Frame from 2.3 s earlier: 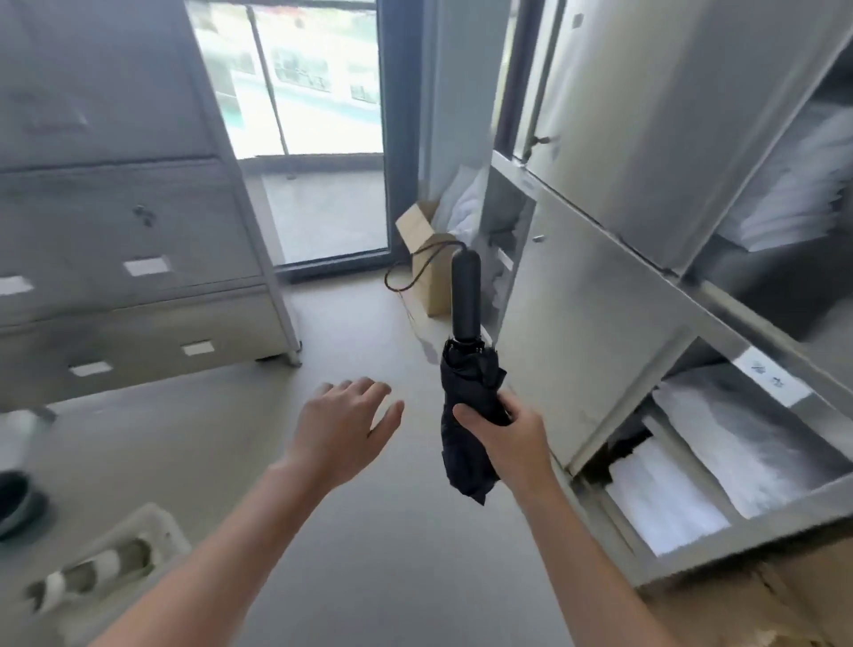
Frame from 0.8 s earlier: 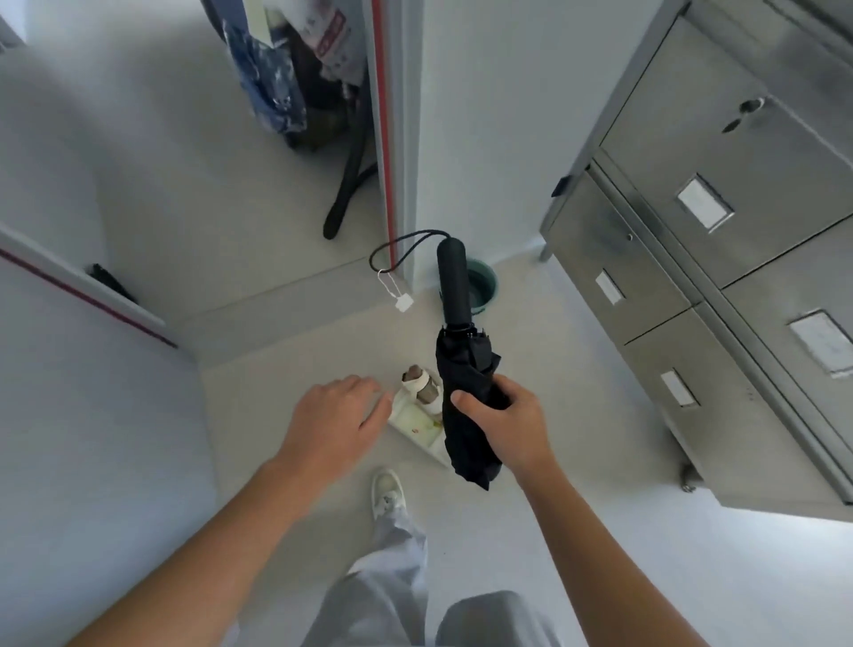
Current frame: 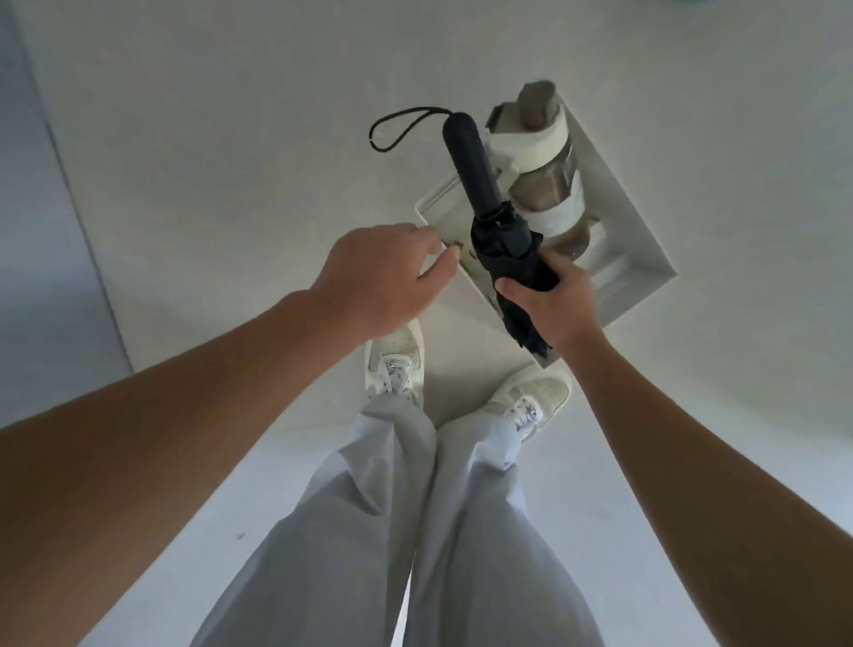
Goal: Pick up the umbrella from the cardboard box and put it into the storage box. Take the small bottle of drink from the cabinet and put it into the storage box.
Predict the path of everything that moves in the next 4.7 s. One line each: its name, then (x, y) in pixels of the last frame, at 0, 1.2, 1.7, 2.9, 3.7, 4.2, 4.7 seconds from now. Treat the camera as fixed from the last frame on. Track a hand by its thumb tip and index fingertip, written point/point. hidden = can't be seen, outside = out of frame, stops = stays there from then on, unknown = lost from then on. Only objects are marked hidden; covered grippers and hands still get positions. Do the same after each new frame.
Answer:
black folded umbrella: (504, 240) (563, 288) (563, 288) hidden hidden hidden hidden
left hand: (455, 242)/(442, 247) (561, 202)/(494, 188) unknown
right hand: (500, 283)/(517, 266) (641, 231)/(648, 177) unknown

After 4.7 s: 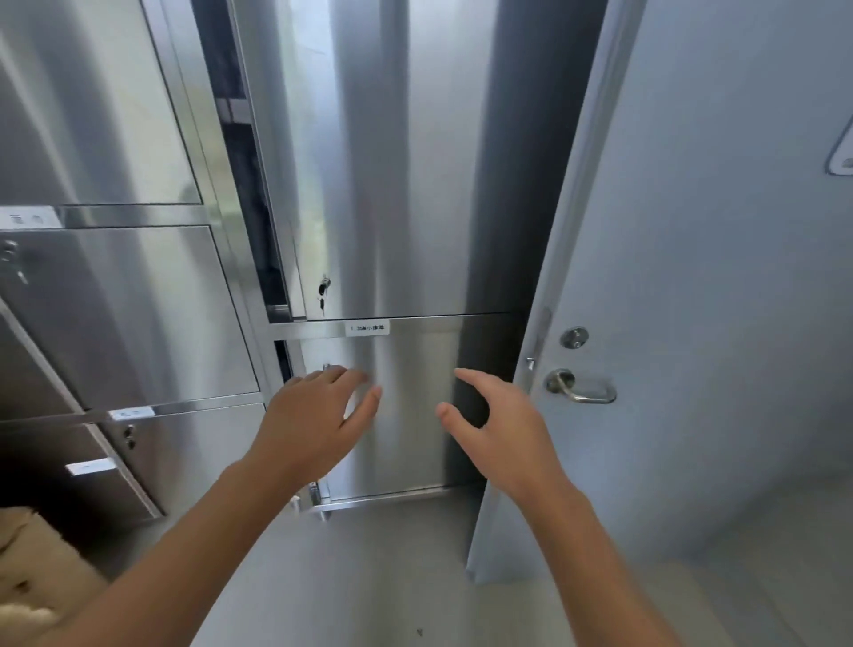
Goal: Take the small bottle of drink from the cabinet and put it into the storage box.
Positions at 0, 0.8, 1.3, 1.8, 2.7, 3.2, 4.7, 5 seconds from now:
stainless steel sliding cabinet door: (413, 160) (413, 160) (413, 160) (413, 160) (439, 137) (492, 143) (604, 162) (609, 161)
left hand: (375, 390)/(367, 385) (242, 279)/(236, 282) (238, 262)/(243, 267) (236, 254)/(249, 259) (309, 248)/(297, 217) (370, 246)/(363, 218) (492, 239)/(504, 224) (494, 239)/(507, 228)
right hand: (441, 402)/(456, 364) (282, 282)/(292, 264) (264, 255)/(284, 243) (265, 242)/(286, 233) (332, 236)/(357, 218) (393, 243)/(416, 224) (489, 246)/(517, 234) (492, 245)/(521, 234)

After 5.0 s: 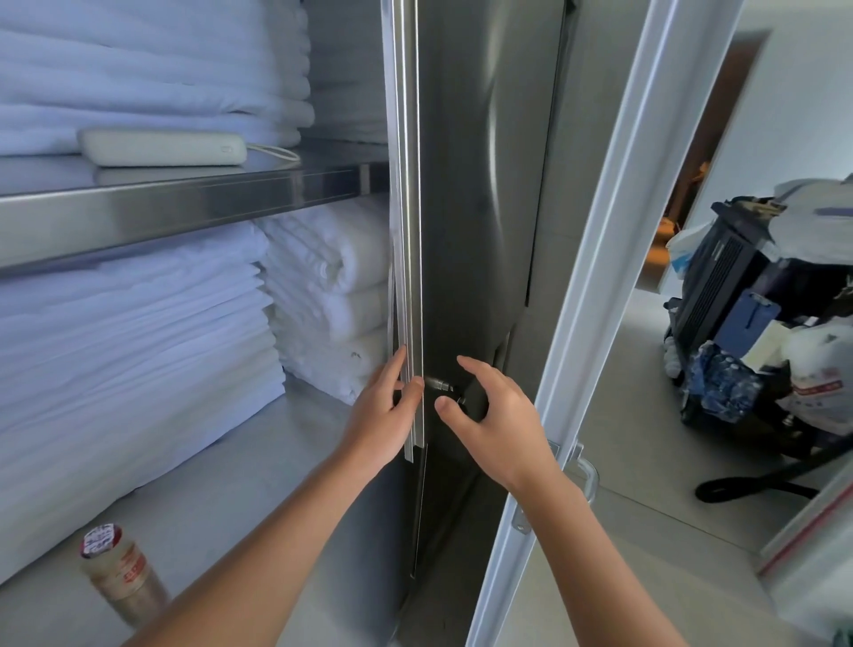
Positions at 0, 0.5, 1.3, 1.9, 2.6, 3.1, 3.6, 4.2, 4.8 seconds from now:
small drink bottle with red foil cap: (124, 575) (124, 575) (124, 575) (124, 575) (109, 562) (117, 567) (216, 555) (699, 548) outside
stainless steel sliding cabinet door: (477, 213) (461, 214) (399, 397) (399, 397) (399, 397) (399, 397) (399, 397) (399, 397) hidden
left hand: (419, 376)/(408, 343) (399, 371)/(387, 342) (242, 476)/(224, 457) outside (18, 635)/(2, 624) outside/(12, 630) outside/(116, 630) (634, 577)/(595, 542) outside
right hand: (441, 396)/(459, 353) (443, 403)/(462, 360) (304, 478)/(305, 421) (111, 600)/(100, 524) (100, 585)/(110, 542) (103, 597)/(112, 556) (205, 591)/(212, 542) (688, 572)/(691, 530) outside

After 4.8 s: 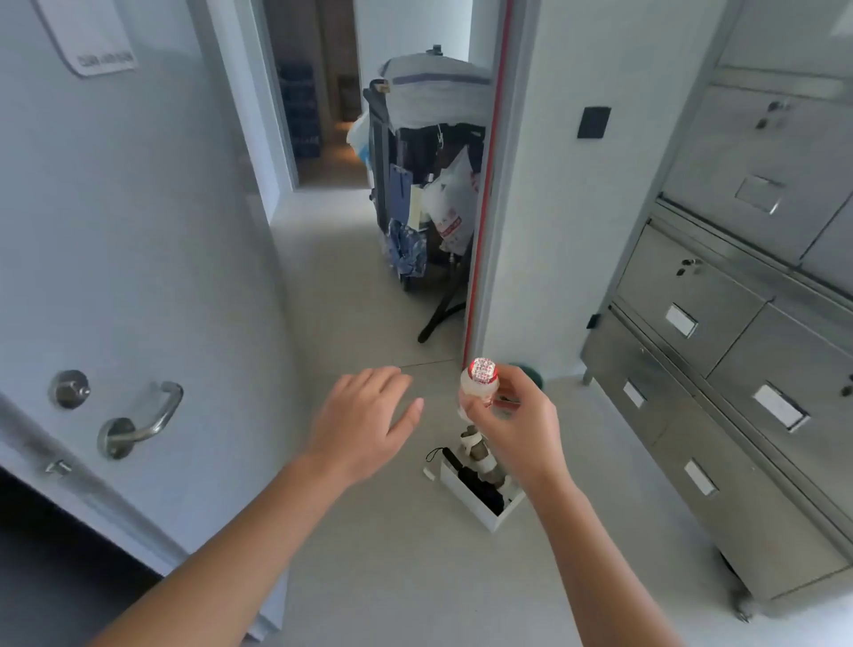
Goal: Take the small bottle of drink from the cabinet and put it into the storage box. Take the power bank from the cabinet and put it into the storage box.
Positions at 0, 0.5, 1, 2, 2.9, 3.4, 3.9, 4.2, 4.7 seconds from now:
small drink bottle with red foil cap: (478, 386) (564, 328) (540, 338) (508, 480) (512, 481) (512, 481) (512, 481) (512, 481) hidden
left hand: (416, 400)/(403, 389) (516, 338)/(501, 334) (509, 335)/(503, 340) (486, 466)/(483, 468) (493, 462)/(488, 467) (499, 407)/(497, 410) (527, 271)/(521, 277) (515, 237)/(505, 243) (481, 221)/(463, 228)
right hand: (465, 400)/(475, 378) (556, 335)/(563, 318) (531, 340)/(539, 332) (504, 477)/(507, 478) (501, 477)/(506, 478) (515, 416)/(518, 413) (538, 287)/(544, 283) (538, 247)/(542, 241) (500, 229)/(497, 218)

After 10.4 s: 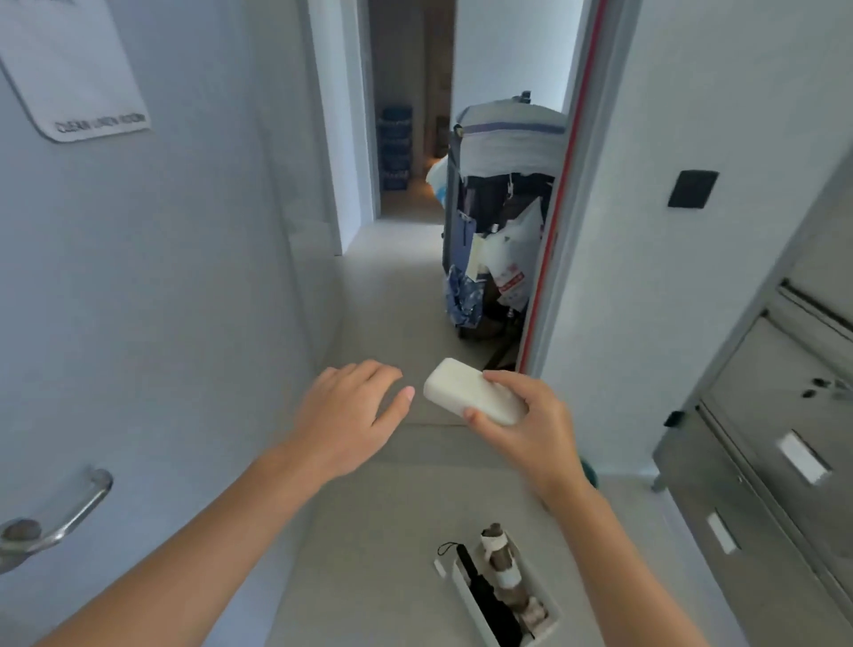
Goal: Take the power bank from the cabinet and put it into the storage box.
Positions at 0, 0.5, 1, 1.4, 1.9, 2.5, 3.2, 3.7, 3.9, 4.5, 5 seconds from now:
white power bank with strap: (475, 392) (578, 390) (584, 442) (556, 517) (544, 577) (531, 612) (530, 612) (540, 619) (541, 617) (537, 614) (537, 612)
left hand: (408, 389)/(396, 383) (534, 366)/(527, 367) (552, 408)/(546, 414) (530, 479)/(520, 487) (520, 543)/(514, 547) (510, 578)/(501, 583) (520, 583)/(508, 587) (521, 577)/(510, 581) (526, 577)/(516, 584) (525, 582)/(516, 588) (521, 586)/(512, 591)
right hand: (469, 410)/(481, 374) (571, 393)/(586, 384) (578, 441)/(589, 442) (554, 509)/(560, 521) (544, 578)/(547, 582) (531, 613)/(528, 618) (526, 615)/(532, 620) (543, 616)/(550, 625) (546, 613)/(552, 622) (537, 614)/(549, 620) (532, 617)/(551, 611)

